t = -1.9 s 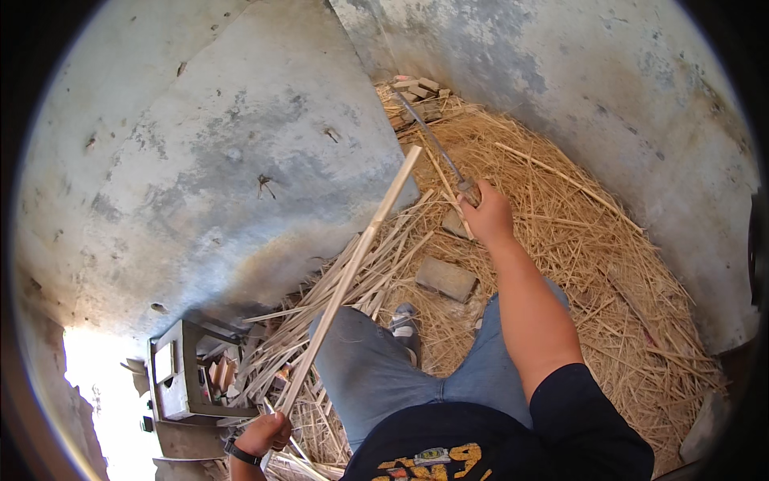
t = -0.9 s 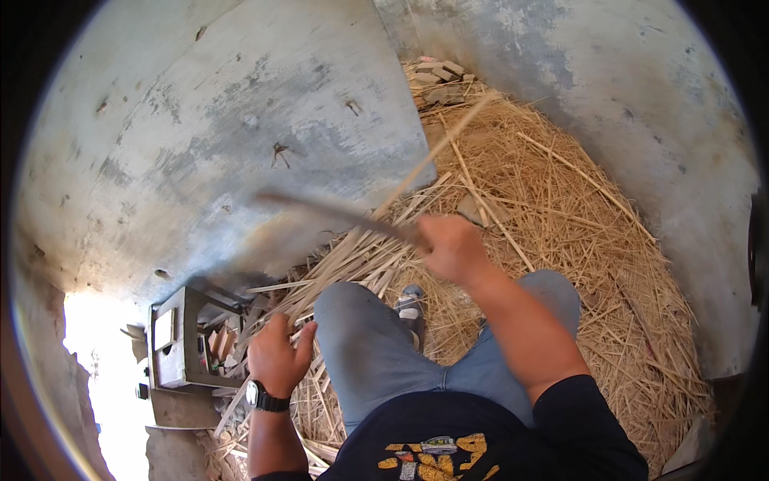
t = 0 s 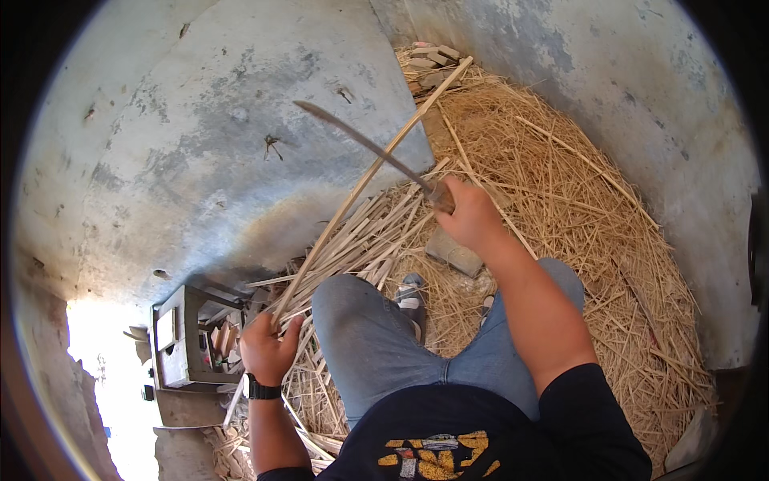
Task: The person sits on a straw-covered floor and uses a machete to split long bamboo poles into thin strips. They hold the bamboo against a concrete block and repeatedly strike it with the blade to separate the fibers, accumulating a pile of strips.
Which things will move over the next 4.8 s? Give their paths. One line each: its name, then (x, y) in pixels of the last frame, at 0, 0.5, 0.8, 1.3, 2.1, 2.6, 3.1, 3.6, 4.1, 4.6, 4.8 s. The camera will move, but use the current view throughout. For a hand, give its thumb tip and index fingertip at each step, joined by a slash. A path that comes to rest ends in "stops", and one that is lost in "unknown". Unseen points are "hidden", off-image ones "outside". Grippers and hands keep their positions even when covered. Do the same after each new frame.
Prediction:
machete with wooden handle: (383, 154) (418, 136) (354, 251) (348, 256) (398, 143) (345, 235) (335, 249) (329, 284) (343, 246) (359, 198) (335, 240)
long bamboo strip: (340, 213) (367, 236) (368, 194) (362, 197) (333, 208) (355, 215) (362, 223) (361, 200) (362, 203) (367, 200) (363, 189)
left hand: (301, 319)/(278, 330) (316, 333)/(298, 339) (300, 341)/(295, 341) (291, 348)/(283, 347) (259, 325)/(254, 332) (287, 324)/(285, 332) (300, 319)/(296, 334) (298, 320)/(302, 340) (302, 321)/(297, 320) stops
right hand: (436, 212)/(441, 202) (454, 196)/(458, 186) (435, 225)/(438, 216) (431, 221)/(434, 216) (458, 200)/(463, 192) (427, 229)/(431, 223) (425, 243)/(422, 232) (409, 251)/(411, 243) (420, 247)/(419, 235) (438, 221)/(443, 211) (416, 240)/(415, 230)

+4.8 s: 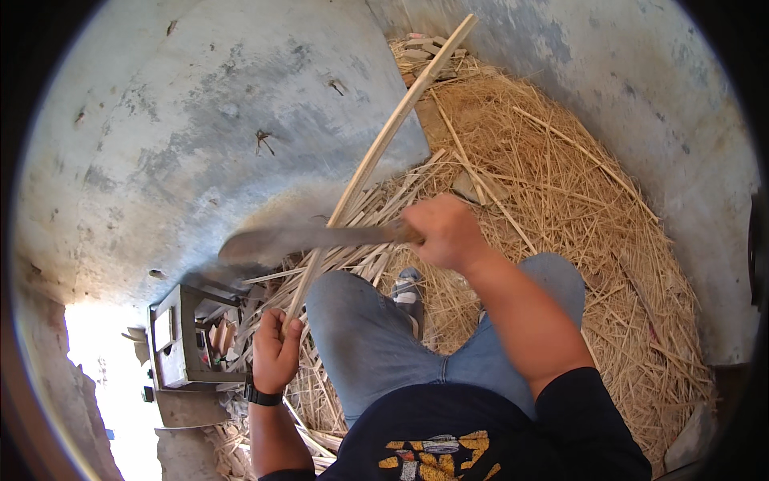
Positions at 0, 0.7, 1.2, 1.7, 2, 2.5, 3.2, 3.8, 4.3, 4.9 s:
machete with wooden handle: (327, 237) (323, 284) (327, 280) (331, 253) (422, 106) (400, 119) (335, 220) (328, 263) (328, 269) (367, 179)
long bamboo strip: (356, 183) (373, 209) (360, 204) (360, 213) (343, 225) (315, 205) (357, 203) (347, 204) (357, 201) (348, 176)
left hand: (298, 321)/(288, 323) (313, 336)/(296, 336) (283, 341)/(273, 351) (282, 346)/(271, 359) (273, 351)/(265, 364) (257, 348)/(251, 361) (291, 331)/(280, 339) (286, 339)/(280, 345) (294, 332)/(286, 339) (290, 330)/(288, 339)
right hand: (411, 235)/(409, 225) (403, 254)/(400, 242) (406, 243)/(405, 231) (409, 229)/(413, 226) (456, 175)/(464, 170) (453, 185)/(458, 173) (421, 223)/(420, 213) (415, 231)/(418, 225) (406, 250)/(411, 239) (428, 216)/(430, 207)

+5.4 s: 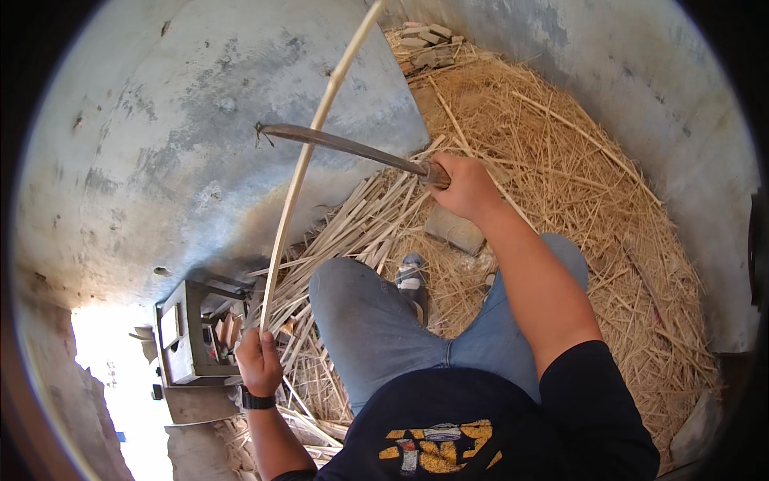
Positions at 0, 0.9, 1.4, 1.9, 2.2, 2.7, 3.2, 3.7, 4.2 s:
machete with wooden handle: (359, 149) (333, 262) (338, 230) (380, 126) (425, 115) (483, 109) (490, 120) (462, 123) (488, 120)
long bamboo strip: (302, 166) (368, 205) (351, 211) (344, 206) (382, 206) (365, 200) (313, 169) (296, 202) hidden
left hand: (269, 331)/(269, 345) (295, 332)/(292, 341) (290, 338)/(285, 346) (315, 284)/(294, 280) (361, 262)/(333, 217) (306, 247)/(263, 212) (116, 294)/(139, 229) (57, 288)/(70, 271) unknown
right hand: (426, 194)/(434, 186) (404, 223)/(403, 213) (414, 212)/(413, 198) (403, 208)/(406, 202) (420, 189)/(418, 183) (452, 144)/(451, 148) (464, 136)/(462, 149) (447, 139)/(436, 153) (465, 145)/(473, 158)

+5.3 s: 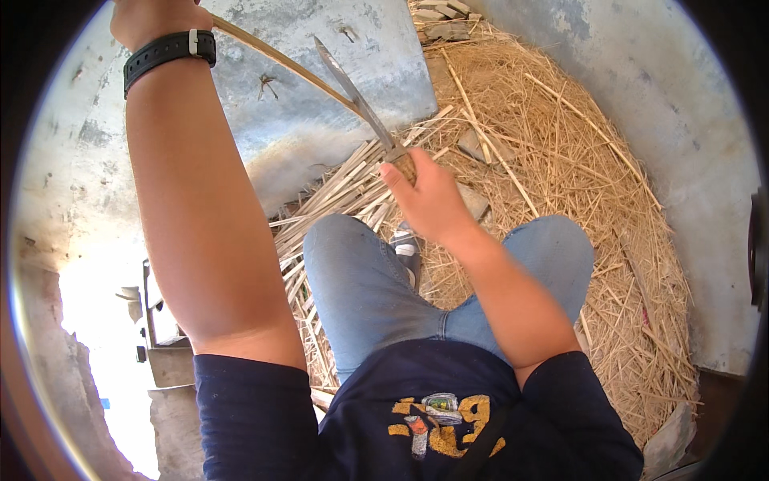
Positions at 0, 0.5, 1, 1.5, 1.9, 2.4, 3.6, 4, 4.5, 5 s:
machete with wooden handle: (369, 114) (407, 91) (391, 95) (382, 100) (382, 113) (369, 140) (363, 176) (393, 160) (415, 179) (369, 189)
long bamboo strip: (300, 70) (323, 77) (294, 69) (312, 66) (317, 81) (292, 112) (280, 130) stops
right hand: (385, 172)/(401, 179) (411, 150)/(414, 160) (410, 158)/(415, 159) (391, 166)/(399, 163) (379, 167)/(387, 168) (368, 186)/(382, 188) (362, 201)/(370, 194) (394, 202)/(403, 191) (412, 214)/(419, 205) (372, 210)/(380, 192)

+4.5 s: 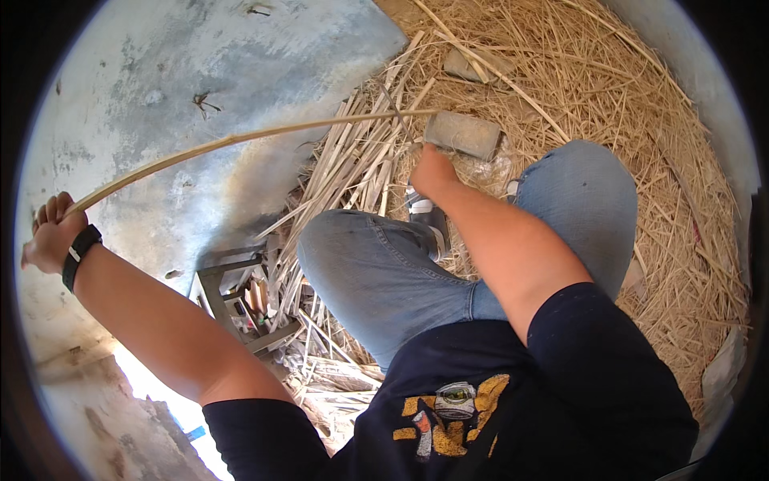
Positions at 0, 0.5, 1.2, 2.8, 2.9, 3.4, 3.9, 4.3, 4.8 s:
machete with wooden handle: (404, 127) (353, 161) (387, 116) (385, 93) (373, 86) (228, 83) (325, 88) (266, 108) (289, 127)
long bamboo strip: (234, 138) (234, 136) (237, 137) (234, 105) (231, 105) (173, 113) (144, 116) (139, 134) (154, 126)
right hand: (414, 169)/(419, 155) (364, 183)/(367, 159) (402, 171)/(411, 155) (390, 153)/(398, 139) (377, 148)/(386, 136) (266, 169)/(280, 147) (364, 155)/(370, 137) (340, 179)/(338, 142) (349, 187)/(351, 157)

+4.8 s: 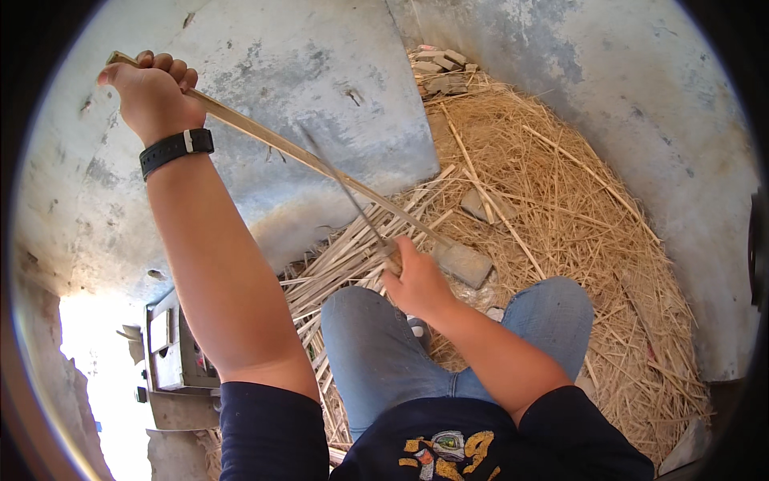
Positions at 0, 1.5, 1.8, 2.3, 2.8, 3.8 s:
machete with wooden handle: (359, 209) (405, 196) (376, 198) (374, 190) (397, 212) (419, 222)
long bamboo strip: (288, 148) hidden (306, 161) (306, 149) (309, 159) (300, 164)
right hand: (387, 273)/(393, 251) (414, 252)/(416, 237) (397, 257)/(397, 239) (397, 257)/(400, 237) (398, 260)/(402, 247) (417, 260)/(418, 253)

